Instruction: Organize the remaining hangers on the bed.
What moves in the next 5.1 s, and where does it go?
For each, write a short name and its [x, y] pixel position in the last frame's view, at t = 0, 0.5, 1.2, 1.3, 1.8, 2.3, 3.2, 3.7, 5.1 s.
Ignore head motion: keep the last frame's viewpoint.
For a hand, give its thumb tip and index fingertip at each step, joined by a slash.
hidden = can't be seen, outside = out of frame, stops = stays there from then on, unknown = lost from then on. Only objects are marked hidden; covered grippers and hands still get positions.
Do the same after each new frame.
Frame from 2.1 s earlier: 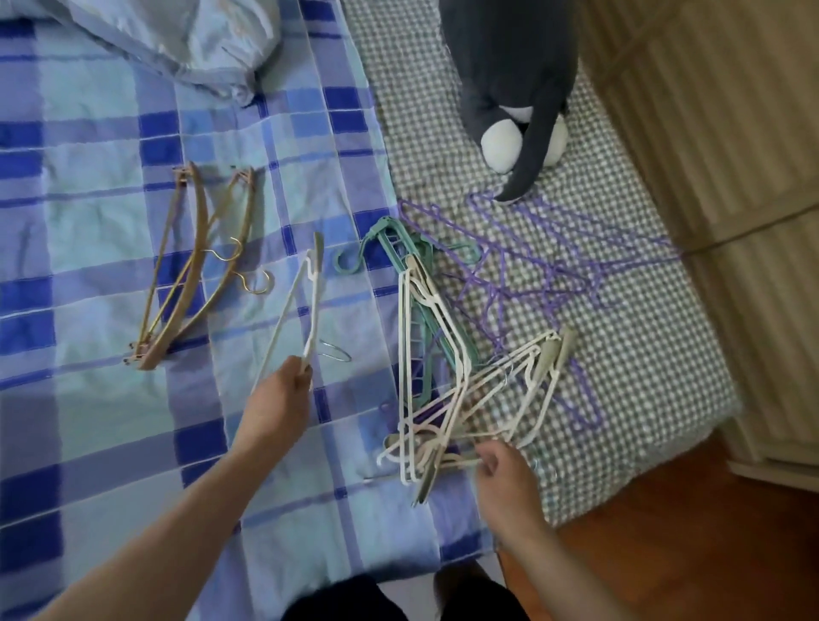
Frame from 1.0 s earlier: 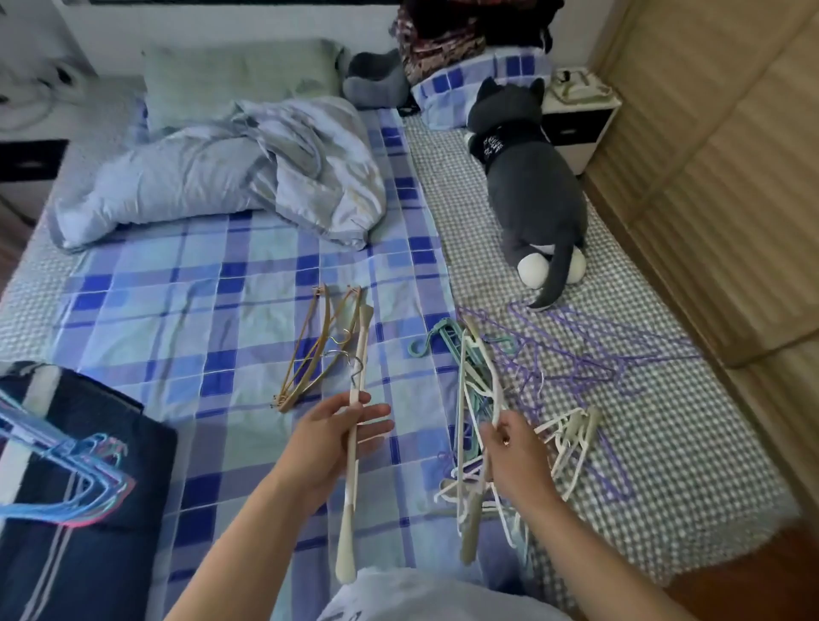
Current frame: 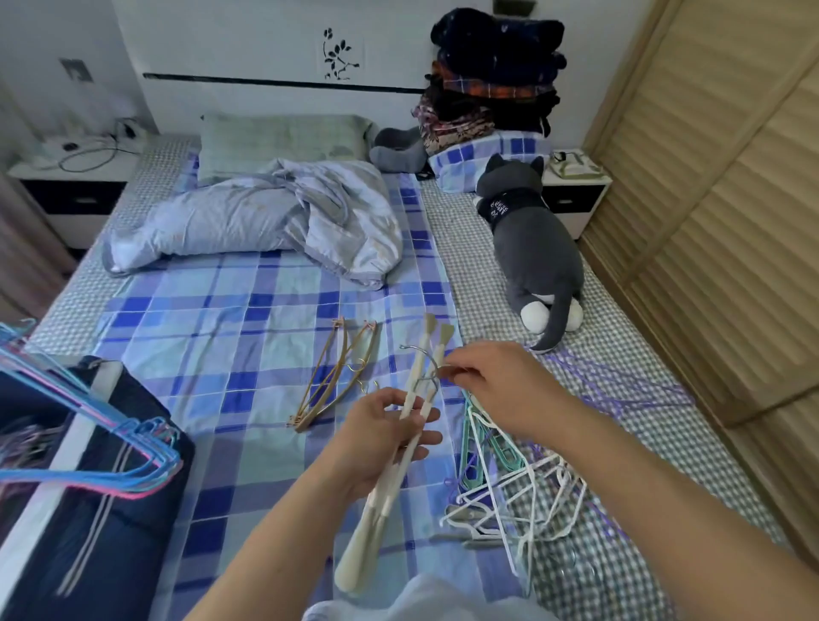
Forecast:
bunch of white hangers with beige tips: [398, 442] [397, 462] [392, 463] [389, 472] [398, 525] [364, 491] [419, 418] [411, 428] [397, 507]
white hanger with beige tips: [409, 442] [407, 450] [404, 461] [397, 470] [409, 524] hidden hidden hidden hidden
white hanger with beige tips: [502, 487] [502, 487] [502, 487] [502, 487] [505, 484] [511, 462] [436, 432] [422, 440] hidden
white hanger with beige tips: [522, 497] [522, 497] [522, 497] [522, 497] [522, 497] [522, 497] [522, 497] [522, 497] [537, 483]
left hand: [422, 418]/[423, 410] [423, 434]/[424, 432] [407, 437]/[410, 426] [405, 452]/[411, 440] [396, 517]/[401, 520] [367, 476]/[375, 474] [434, 372]/[446, 378] [436, 402]/[449, 394] [399, 504]/[405, 493]
right hand: [456, 372]/[438, 376] [427, 348]/[441, 372] [471, 407]/[463, 425] [493, 475]/[487, 487] [540, 527]/[544, 539] [570, 492]/[562, 496] [469, 344]/[470, 343] [483, 366]/[471, 361] [559, 507]/[559, 518]

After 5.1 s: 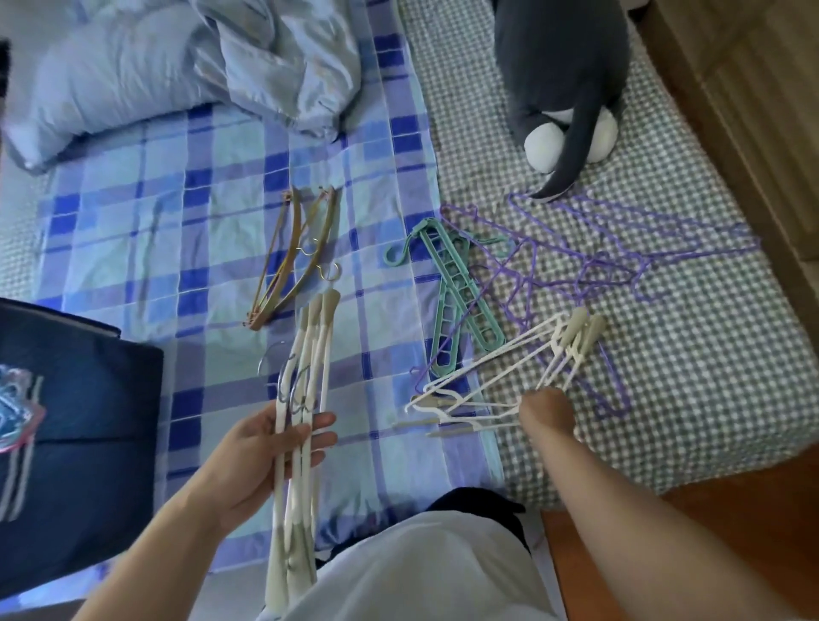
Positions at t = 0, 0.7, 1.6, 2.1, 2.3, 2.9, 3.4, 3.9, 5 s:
bunch of white hangers with beige tips: [302, 435] [260, 385] [256, 387] [245, 394] [281, 407] [343, 421] [335, 435] [357, 363] [376, 380]
white hanger with beige tips: [509, 374] [442, 342] [261, 385] hidden hidden hidden hidden hidden hidden
white hanger with beige tips: [525, 394] [525, 394] [525, 394] [525, 394] [525, 394] [525, 394] [533, 388] [479, 319] [394, 355]
left hand: [303, 434]/[316, 417] [268, 380]/[282, 357] [253, 353]/[278, 347] [284, 367]/[289, 349] [303, 383]/[320, 365] [360, 432]/[371, 433] [349, 449]/[362, 444] [374, 368]/[389, 362] [363, 320]/[365, 304]
right hand: [535, 398]/[536, 406] [451, 380]/[440, 377] [261, 360]/[270, 391] [223, 364]/[268, 324] [223, 340]/[244, 333] [441, 394]/[432, 398] [556, 395]/[565, 406] [506, 365]/[513, 372] [478, 440]/[471, 459]

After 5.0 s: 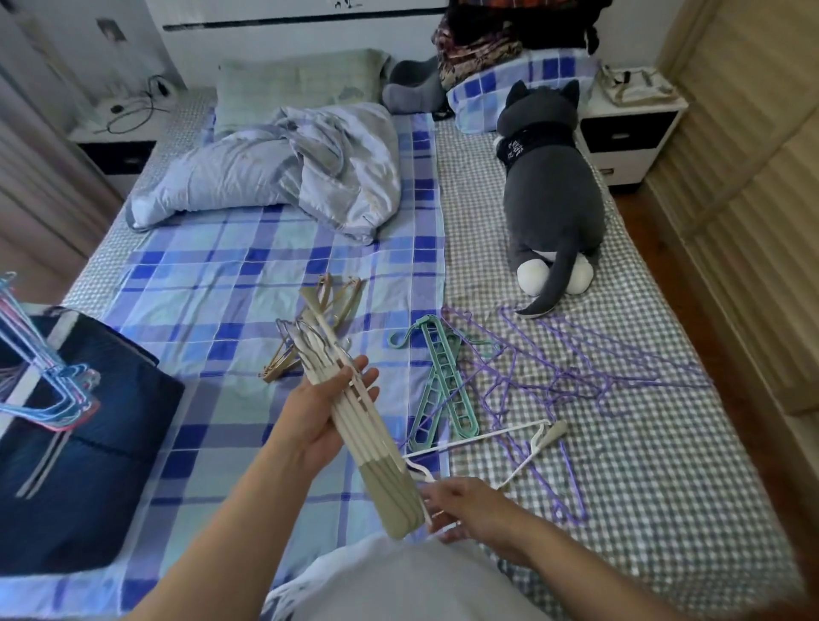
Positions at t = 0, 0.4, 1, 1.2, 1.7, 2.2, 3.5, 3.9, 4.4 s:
bunch of white hangers with beige tips: [352, 423] [342, 421] [351, 426] [350, 436] [289, 470] [292, 435] [251, 376] [255, 378] [275, 406]
white hanger with beige tips: [369, 403] [370, 412] [364, 419] [365, 426] [311, 462] hidden hidden hidden hidden
white hanger with beige tips: [486, 455] [486, 455] [486, 455] [486, 455] [483, 454] [453, 423] [305, 414] [305, 412] [315, 411]
left hand: [352, 373]/[357, 364] [342, 373]/[349, 372] [335, 381]/[354, 379] [338, 397]/[356, 390] [289, 441]/[303, 435] [297, 406]/[310, 401] [256, 333]/[274, 332] [259, 337]/[272, 335] [285, 384]/[305, 369]
right hand: [422, 489]/[416, 509] [432, 493]/[430, 487] [428, 504]/[418, 495] [416, 511]/[412, 518] [508, 489]/[486, 470] [465, 457]/[460, 454] [332, 457]/[326, 479] [324, 452]/[318, 464] [309, 353]/[301, 374]

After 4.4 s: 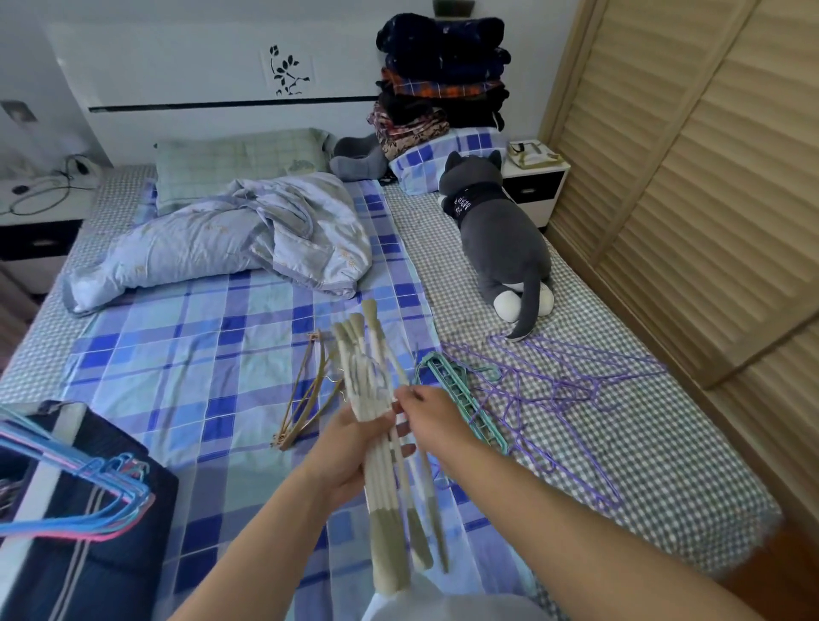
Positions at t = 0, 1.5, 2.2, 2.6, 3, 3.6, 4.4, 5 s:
bunch of white hangers with beige tips: [381, 442] [366, 450] [364, 471] [345, 469] [351, 419] [340, 433] [346, 430] [346, 430]
bunch of purple hangers: [569, 448] [569, 448] [569, 448] [569, 448] [569, 448] [569, 448] [584, 468] [649, 436]
left hand: [395, 415]/[403, 400] [384, 457]/[380, 454] [356, 496]/[356, 496] [344, 490]/[351, 481] [362, 437]/[367, 433] [382, 461]/[366, 434] [513, 460]/[512, 449] [563, 457]/[567, 451]
right hand: [401, 385]/[392, 409] [472, 415]/[463, 421] [467, 413]/[458, 409] [467, 430]/[463, 428] [475, 445]/[470, 447] [553, 490]/[545, 495] [625, 483]/[622, 483] [648, 395]/[653, 419]

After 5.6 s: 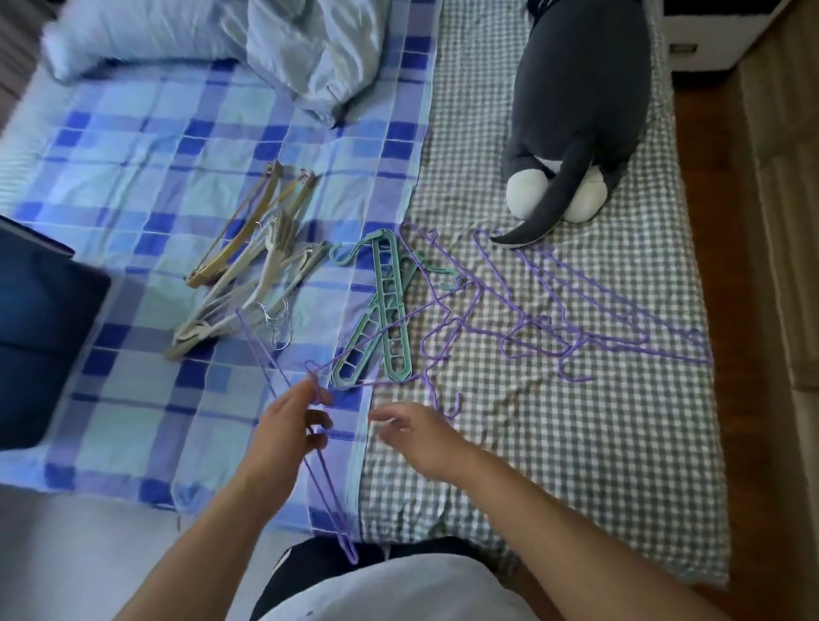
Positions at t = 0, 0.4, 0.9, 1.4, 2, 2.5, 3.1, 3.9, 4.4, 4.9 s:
bunch of purple hangers: [301, 435] [267, 420] [283, 393] [371, 411] [289, 436] [277, 417] [330, 348] [431, 398] [430, 393] [387, 399]
purple hanger: [409, 343] [411, 345] [427, 425] [402, 365] hidden hidden hidden hidden hidden hidden
purple hanger: [476, 301] [476, 301] [476, 301] [476, 301] [478, 305] [479, 234] [544, 267] [444, 408] hidden hidden
purple hanger: [601, 310] [601, 310] [601, 310] [601, 310] [601, 310] [601, 310] [601, 310] [601, 310] [605, 310] [581, 384]
left hand: [309, 375]/[327, 401] [253, 432]/[267, 425] [269, 375]/[297, 378] [400, 374]/[407, 359] [303, 415]/[307, 403] [287, 395]/[298, 386] [339, 320]/[345, 307] [431, 367]/[446, 366] [433, 369]/[440, 371] [388, 378]/[389, 374]
right hand: [391, 426]/[381, 416] [455, 407]/[468, 398] [467, 443]/[453, 436] [411, 367]/[390, 368] [466, 347]/[463, 317] [475, 269]/[475, 275] [581, 237]/[565, 250] [457, 376]/[447, 353] [568, 349]/[567, 325] [575, 421]/[557, 383]

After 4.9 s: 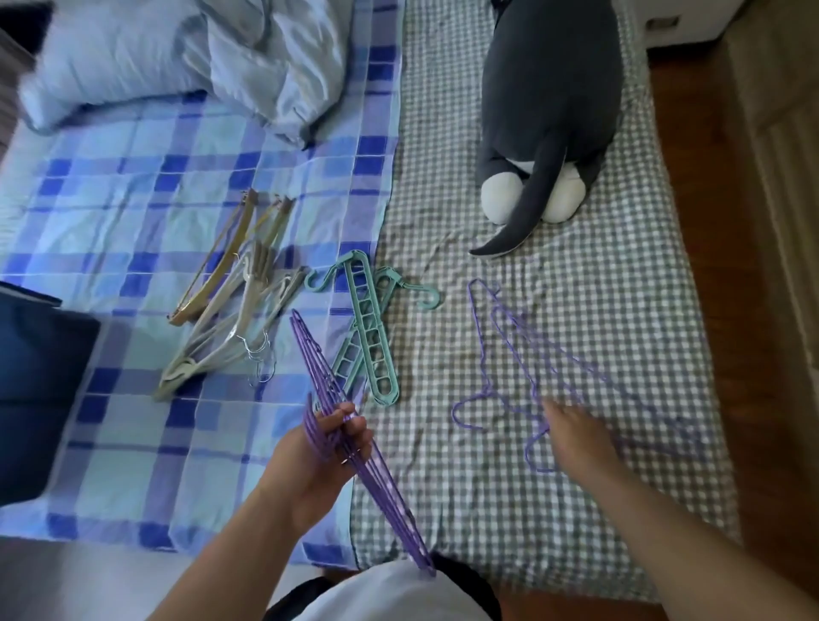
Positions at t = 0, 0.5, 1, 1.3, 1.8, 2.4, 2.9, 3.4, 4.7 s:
bunch of purple hangers: [354, 438] [328, 427] [338, 454] [349, 481] [285, 487] [281, 456] [202, 498] [105, 546] [552, 378]
purple hanger: [576, 391] [573, 351] [420, 527] [378, 492] hidden hidden hidden hidden hidden
purple hanger: [518, 371] [518, 371] [518, 371] [518, 371] [489, 388] [524, 329] [220, 450] hidden hidden
left hand: [354, 416]/[355, 412] [341, 410]/[355, 388] [352, 425]/[380, 409] [336, 432]/[352, 423] [277, 452]/[291, 436] [282, 425]/[289, 421] [213, 450]/[242, 441] [142, 458]/[174, 468] [339, 381]/[326, 375]
right hand: [567, 434]/[546, 395] [589, 343]/[581, 334] [340, 418]/[341, 387] [413, 409]/[413, 378] [499, 442]/[484, 388] [546, 298]/[553, 334] [213, 446]/[231, 431] [91, 538]/[95, 476] [511, 398]/[528, 351]

